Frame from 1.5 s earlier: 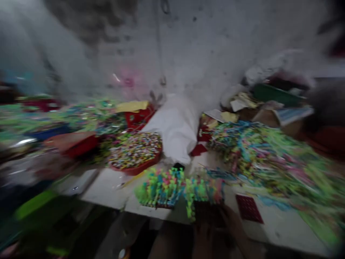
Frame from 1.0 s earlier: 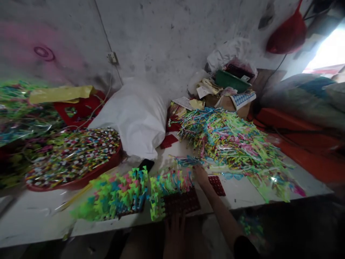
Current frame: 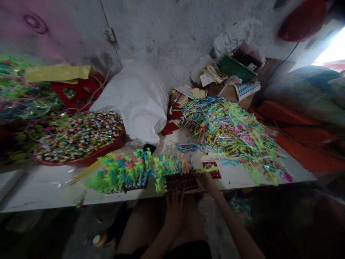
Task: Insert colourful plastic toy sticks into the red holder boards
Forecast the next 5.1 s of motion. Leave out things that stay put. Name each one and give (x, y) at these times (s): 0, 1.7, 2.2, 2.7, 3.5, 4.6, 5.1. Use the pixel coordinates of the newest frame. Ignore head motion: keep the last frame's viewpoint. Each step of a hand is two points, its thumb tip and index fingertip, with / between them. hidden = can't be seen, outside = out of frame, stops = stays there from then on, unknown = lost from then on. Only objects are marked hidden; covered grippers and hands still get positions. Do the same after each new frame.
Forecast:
pink plastic toy stick: hidden hidden hidden (202, 137) (202, 154) (200, 158) (199, 155)
right hand: (196, 174)/(194, 173) (192, 176)/(188, 173) (195, 176)/(190, 175) (198, 149)/(196, 143) (205, 159)/(204, 160) (198, 172)/(198, 172) (195, 171)/(191, 169)

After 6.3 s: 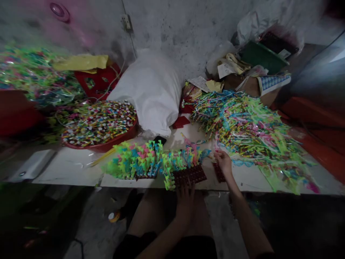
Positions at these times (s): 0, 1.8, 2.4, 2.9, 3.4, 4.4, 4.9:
pink plastic toy stick: (217, 145) (178, 178) (169, 176) (171, 176) (173, 173) (174, 171) hidden
left hand: (194, 197)/(194, 183) (193, 190)/(195, 178) unknown
right hand: (215, 153)/(216, 153) (183, 180)/(177, 177) (181, 181)/(175, 179) (180, 179)/(176, 174) (177, 177)/(174, 173) (208, 164)/(207, 164) (215, 150)/(213, 150)

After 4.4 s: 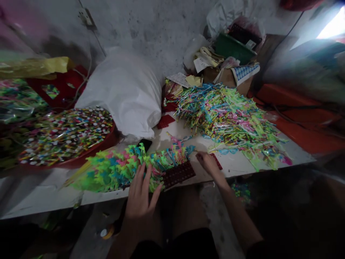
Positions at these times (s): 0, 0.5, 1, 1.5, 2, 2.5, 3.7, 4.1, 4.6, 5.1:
blue plastic toy stick: hidden hidden (218, 141) (181, 177) (171, 176) (163, 175) hidden hidden hidden hidden
pink plastic toy stick: hidden hidden hidden hidden hidden hidden (222, 146) (185, 204) (175, 194) (178, 176)
left hand: (160, 185)/(152, 166) (149, 220)/(148, 203) (146, 226)/(148, 211) (142, 224)/(143, 211) (146, 220)/(148, 207) (150, 220)/(153, 209) (160, 219)/(164, 210) (180, 222)/(185, 211) (171, 214)/(175, 208) (161, 211)/(165, 204)
right hand: (195, 158)/(194, 159) (200, 144)/(199, 144) (219, 148)/(220, 148) (174, 180)/(174, 184) (172, 180)/(167, 180) (168, 180)/(163, 178) (216, 147)/(216, 146) (187, 207)/(184, 200) (171, 212)/(170, 209) (177, 183)/(173, 181)

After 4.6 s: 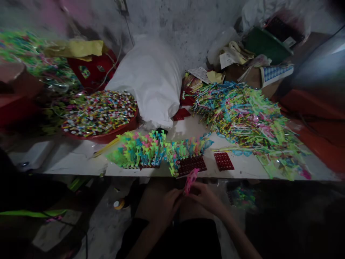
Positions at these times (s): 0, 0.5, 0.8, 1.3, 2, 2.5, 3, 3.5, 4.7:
pink plastic toy stick: (191, 180) (193, 166) (191, 169) (178, 166) stops
blue plastic toy stick: hidden hidden hidden hidden hidden hidden hidden (211, 145) (195, 169)
left hand: (183, 198)/(187, 193) (174, 194)/(178, 189) (172, 195)/(177, 191) (174, 198)/(178, 194) (174, 198)/(178, 195) (172, 196)/(175, 193) (171, 186)/(170, 180) (177, 178)/(175, 173) (179, 177)/(176, 174)
right hand: (185, 196)/(184, 193) (189, 173)/(185, 170) (188, 172)/(183, 171) (183, 170)/(180, 171) (181, 170)/(178, 171) (185, 181)/(183, 166) unknown

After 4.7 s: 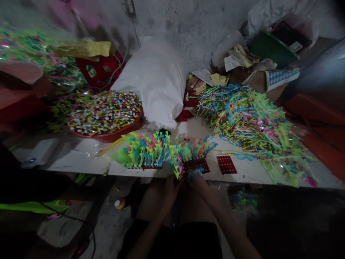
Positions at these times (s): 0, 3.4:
left hand: (181, 179)/(178, 176) (166, 197)/(175, 195)
right hand: (187, 177)/(183, 176) (177, 188)/(177, 184)

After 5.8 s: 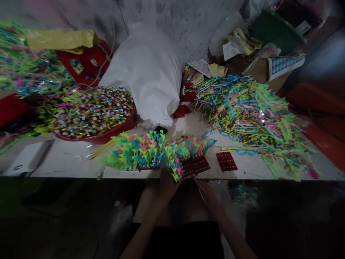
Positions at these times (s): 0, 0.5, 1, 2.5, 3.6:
blue plastic toy stick: (202, 194) (200, 172) (194, 171) (184, 172) (183, 170)
right hand: (202, 189)/(193, 175) (194, 178)/(191, 176) (191, 179)/(187, 178) (187, 176)/(183, 176) (183, 180)/(182, 175)

